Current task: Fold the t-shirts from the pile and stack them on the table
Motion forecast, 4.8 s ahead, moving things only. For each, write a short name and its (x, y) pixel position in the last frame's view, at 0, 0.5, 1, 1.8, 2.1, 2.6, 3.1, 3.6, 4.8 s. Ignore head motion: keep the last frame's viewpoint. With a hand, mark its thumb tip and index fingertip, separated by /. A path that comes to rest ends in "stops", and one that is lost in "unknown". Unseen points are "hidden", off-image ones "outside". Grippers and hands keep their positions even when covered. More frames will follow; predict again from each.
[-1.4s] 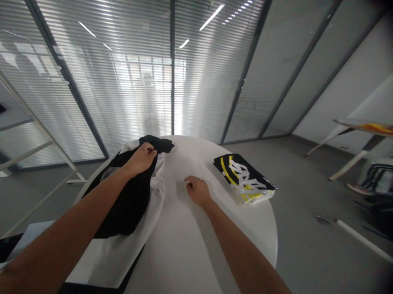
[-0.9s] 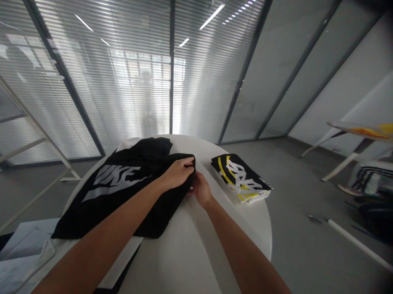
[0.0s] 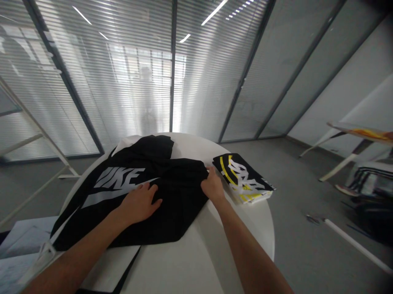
black Nike t-shirt with gray logo: (147, 181) (149, 193) (158, 207) (157, 205) (160, 202) (159, 200) (161, 201) (160, 195) (162, 191)
left hand: (161, 198)/(158, 191) (164, 214)/(166, 219) (165, 173)/(167, 175) (155, 164)/(157, 158) (155, 164)/(158, 158) (155, 164)/(158, 158) (156, 163)/(159, 158) (156, 163)/(158, 157) (120, 139)/(122, 140)
right hand: (208, 182)/(206, 169) (210, 188)/(210, 184) (199, 180)/(201, 178) (172, 178)/(168, 168) (183, 151)/(195, 137) (180, 161)/(180, 155) (187, 159)/(193, 156) (184, 151)/(182, 149) (185, 154)/(185, 148)

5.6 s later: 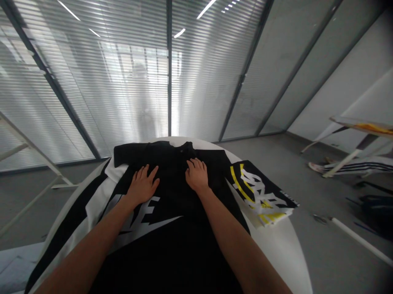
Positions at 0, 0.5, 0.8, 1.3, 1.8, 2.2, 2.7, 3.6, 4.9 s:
black Nike t-shirt with gray logo: (169, 214) (167, 221) (167, 222) (175, 211) (174, 212) (170, 211) (167, 212) stops
left hand: (157, 179)/(157, 167) (145, 199)/(141, 185) (136, 188)/(130, 188) (160, 165)/(158, 158) (158, 167)/(157, 159) (144, 158)/(143, 152) (122, 157)/(118, 153) (134, 155)/(136, 152) (115, 152)/(113, 147)
right hand: (188, 170)/(186, 161) (174, 191)/(178, 177) (175, 195)/(177, 183) (199, 161)/(199, 159) (183, 167)/(186, 160) (185, 166)/(185, 159) (179, 169)/(178, 163) stops

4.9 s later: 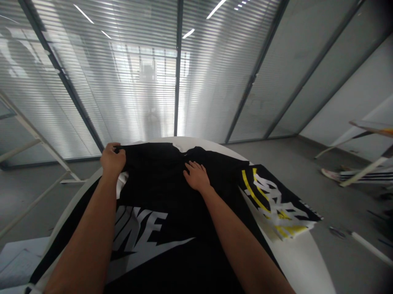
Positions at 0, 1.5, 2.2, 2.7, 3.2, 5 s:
black Nike t-shirt with gray logo: (172, 216) (178, 215) (178, 216) (183, 215) stops
left hand: (122, 150)/(120, 144) (151, 161)/(153, 154) (166, 167)/(164, 157) stops
right hand: (185, 171)/(185, 163) (185, 171)/(185, 164) (186, 171)/(185, 164) (236, 153)/(237, 149) (236, 169)/(238, 169) (237, 155)/(242, 151)

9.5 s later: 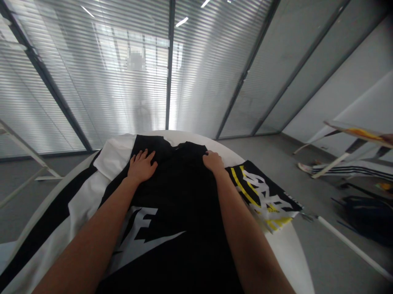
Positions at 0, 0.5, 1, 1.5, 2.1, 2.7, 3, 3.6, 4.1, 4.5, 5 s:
black Nike t-shirt with gray logo: (172, 212) (171, 213) (171, 213) (166, 216) (162, 216) (147, 228) (145, 233) (152, 233) (152, 221) stops
right hand: (205, 156)/(206, 153) (207, 160)/(202, 161) (201, 153)/(198, 155) (171, 164)/(166, 162) (181, 188)/(184, 181) (136, 208)/(130, 193) (127, 230)/(117, 216) (145, 231)/(132, 217) (175, 177)/(178, 165) (172, 184)/(168, 170) (174, 177)/(169, 171)

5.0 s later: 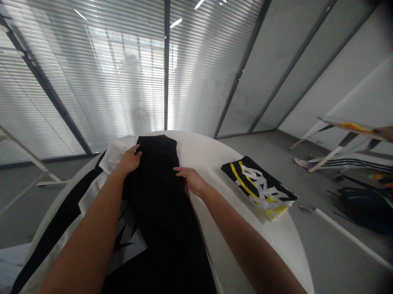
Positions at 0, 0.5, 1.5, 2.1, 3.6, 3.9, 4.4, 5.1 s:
black Nike t-shirt with gray logo: (158, 217) (159, 217) (168, 213) (189, 209) (192, 218) (193, 221) (193, 227) (199, 214)
left hand: (141, 152)/(139, 144) (140, 152)/(140, 143) (160, 165)/(162, 151) (181, 157)/(181, 151) (175, 200)/(175, 183) (171, 201)/(172, 188) (166, 203)/(170, 190) (173, 211)/(179, 192)
right hand: (177, 175)/(172, 169) (176, 176)/(173, 166) (193, 170)/(187, 160) unknown

